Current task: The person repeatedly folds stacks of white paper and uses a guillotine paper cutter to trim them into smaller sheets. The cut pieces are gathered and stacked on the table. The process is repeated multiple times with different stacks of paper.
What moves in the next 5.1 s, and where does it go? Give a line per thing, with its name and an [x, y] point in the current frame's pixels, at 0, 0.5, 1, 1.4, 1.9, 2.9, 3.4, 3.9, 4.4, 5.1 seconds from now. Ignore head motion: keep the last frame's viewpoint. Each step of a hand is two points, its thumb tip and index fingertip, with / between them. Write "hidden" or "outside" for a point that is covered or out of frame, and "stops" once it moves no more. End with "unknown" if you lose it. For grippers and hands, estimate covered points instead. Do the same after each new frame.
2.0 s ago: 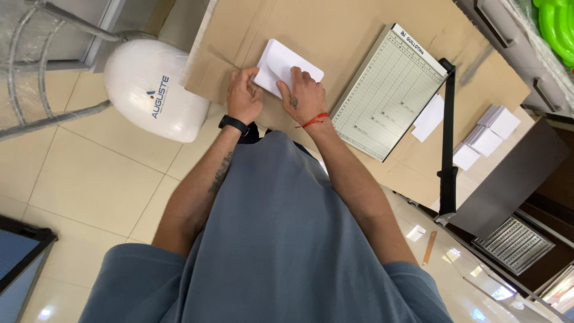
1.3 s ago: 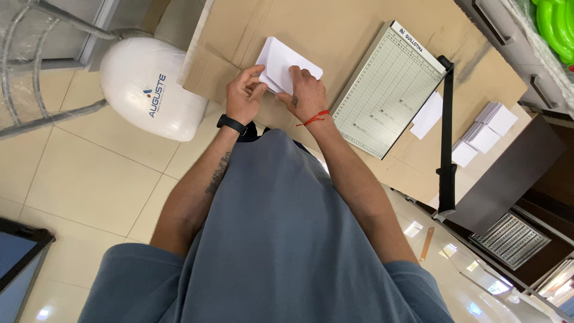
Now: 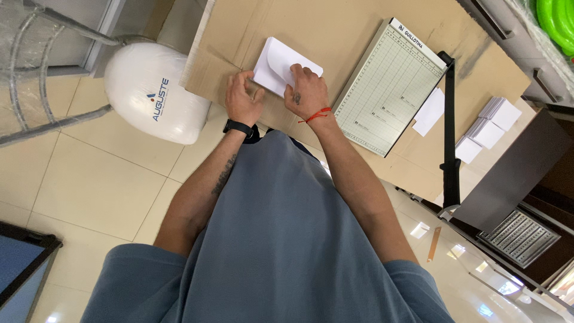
thin bunch of white sheets: [291, 66] [292, 66] [292, 66] [291, 66] [289, 68] [311, 78] [337, 98] [390, 127] [434, 100] [445, 101]
left hand: [261, 91]/[252, 74] [267, 85]/[261, 74] [264, 85]/[257, 72] [262, 85]/[254, 73] [256, 64]/[264, 74] [282, 80]/[284, 80] [308, 98]/[309, 99] [370, 134]/[372, 131] [411, 106]/[416, 104] [430, 108]/[440, 94]
right hand: [286, 88]/[291, 73] [281, 93]/[292, 72] [278, 94]/[292, 72] [280, 92]/[291, 73] [278, 99]/[290, 74] [325, 106]/[323, 106] [354, 125]/[351, 124] [400, 148]/[398, 147] [441, 121]/[440, 121] [452, 119]/[448, 120]

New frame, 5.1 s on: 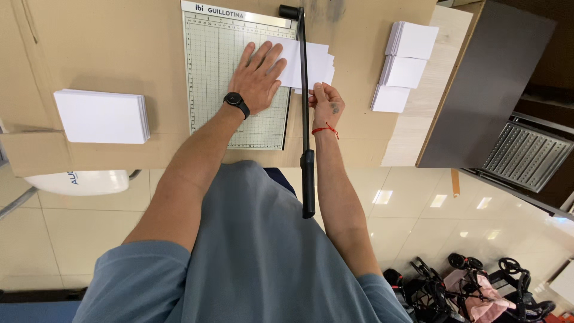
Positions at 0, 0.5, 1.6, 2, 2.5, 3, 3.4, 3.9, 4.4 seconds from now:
thin bunch of white sheets: [296, 65] [295, 63] [291, 64] [285, 63] [286, 70] [328, 84] hidden hidden hidden
left hand: [280, 82]/[284, 60] [279, 80]/[283, 60] [284, 81]/[288, 61] [285, 82]/[289, 63] [288, 91]/[292, 71] [286, 125]/[288, 100] [275, 148]/[274, 129] [252, 153]/[252, 138] [74, 166]/[43, 141]
right hand: [317, 82]/[317, 83] [316, 83]/[315, 83] [278, 191]/[278, 198] [289, 217]/[294, 218] [301, 143]/[294, 137] [329, 100]/[325, 103] [325, 105]/[323, 110] [273, 153]/[272, 155] [119, 156]/[125, 150]

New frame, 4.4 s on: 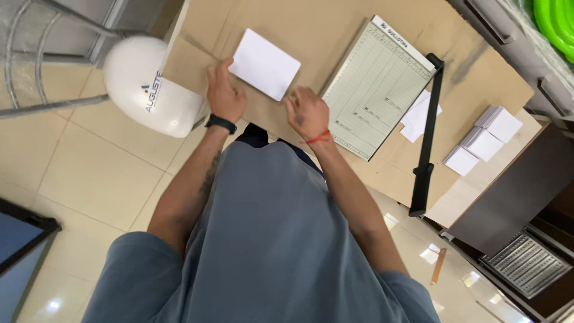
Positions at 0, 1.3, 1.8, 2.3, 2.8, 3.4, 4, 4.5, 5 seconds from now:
left hand: [235, 89]/[234, 58] [239, 71]/[237, 56] [241, 70]/[238, 69] [242, 70]/[242, 77] [245, 69]/[246, 80] [246, 70]/[249, 79] [246, 70]/[249, 72] [246, 70]/[247, 65] [246, 69]/[248, 66]
right hand: [285, 98]/[292, 96] [261, 86]/[272, 74] [262, 85]/[275, 71] [258, 85]/[274, 72] [255, 86]/[273, 69] [248, 77]/[274, 69] [255, 73]/[274, 70] [251, 75]/[274, 66] [260, 71]/[274, 68]

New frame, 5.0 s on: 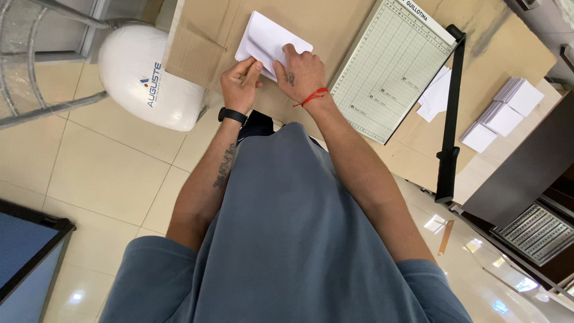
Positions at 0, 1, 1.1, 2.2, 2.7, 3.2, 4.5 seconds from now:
left hand: [260, 63]/[260, 58] [261, 63]/[260, 64] [261, 63]/[260, 63] [252, 68]/[248, 54] [250, 67]/[243, 51] [252, 65]/[246, 57] [255, 62]/[246, 55]

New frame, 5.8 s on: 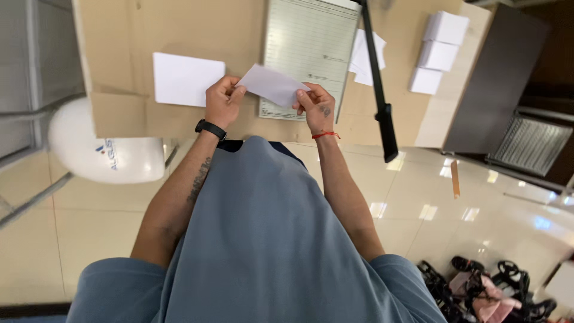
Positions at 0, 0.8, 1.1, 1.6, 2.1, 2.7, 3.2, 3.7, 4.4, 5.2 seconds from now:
black guillotine blade arm: [378, 83] [378, 83] [378, 83] [378, 83] [378, 83] [378, 83] [378, 83] [378, 83] [378, 83] [393, 50]
thin bunch of white sheets: [273, 86] [290, 86] [287, 87] [305, 95] [315, 94] [303, 90] [328, 86] [352, 37] [359, 28] [356, 27]
left hand: [243, 85]/[245, 82] [265, 77]/[267, 83] [263, 78]/[262, 87] [282, 86]/[282, 93] [292, 94]/[298, 88] [277, 82]/[274, 97] [301, 72]/[307, 69] [328, 35]/[337, 28] [345, 43]/[351, 22] [348, 42]/[353, 22]
right hand: [299, 89]/[299, 83] [310, 94]/[306, 93] [305, 98]/[303, 100] [319, 103]/[319, 97] [333, 95]/[328, 89] [327, 95]/[325, 95] [346, 90]/[346, 91] [370, 53]/[366, 56] [375, 40]/[372, 45] [387, 114]/[373, 132]

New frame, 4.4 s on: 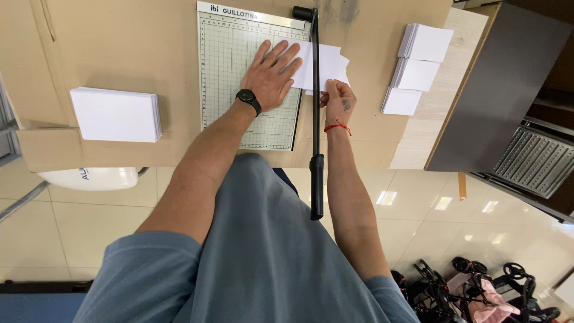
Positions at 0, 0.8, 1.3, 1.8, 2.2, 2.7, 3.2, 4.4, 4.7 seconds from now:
black guillotine blade arm: [316, 117] [316, 119] [304, 103] [318, 123] [316, 127] stops
thin bunch of white sheets: [309, 66] [306, 65] [294, 64] [293, 71] [288, 129] [340, 101] hidden hidden hidden
loose pile of cut white paper pieces: [334, 72] [334, 72] [334, 72] [334, 72] [334, 72] [334, 72] [334, 72] [347, 92] [378, 157]
left hand: [294, 81]/[300, 59] [297, 82]/[304, 58] [297, 83]/[303, 61] [294, 91]/[301, 70] [291, 143]/[299, 126] [299, 150]/[303, 128] [299, 156]/[299, 135] [352, 109]/[345, 82] [372, 166]/[382, 149]
right hand: [329, 79]/[326, 83] [306, 190]/[298, 200] [283, 179]/[285, 185] [292, 196]/[296, 185] [297, 136]/[298, 134] [344, 115]/[340, 118] [340, 117]/[338, 127] [373, 187]/[372, 190] [377, 168]/[367, 169]

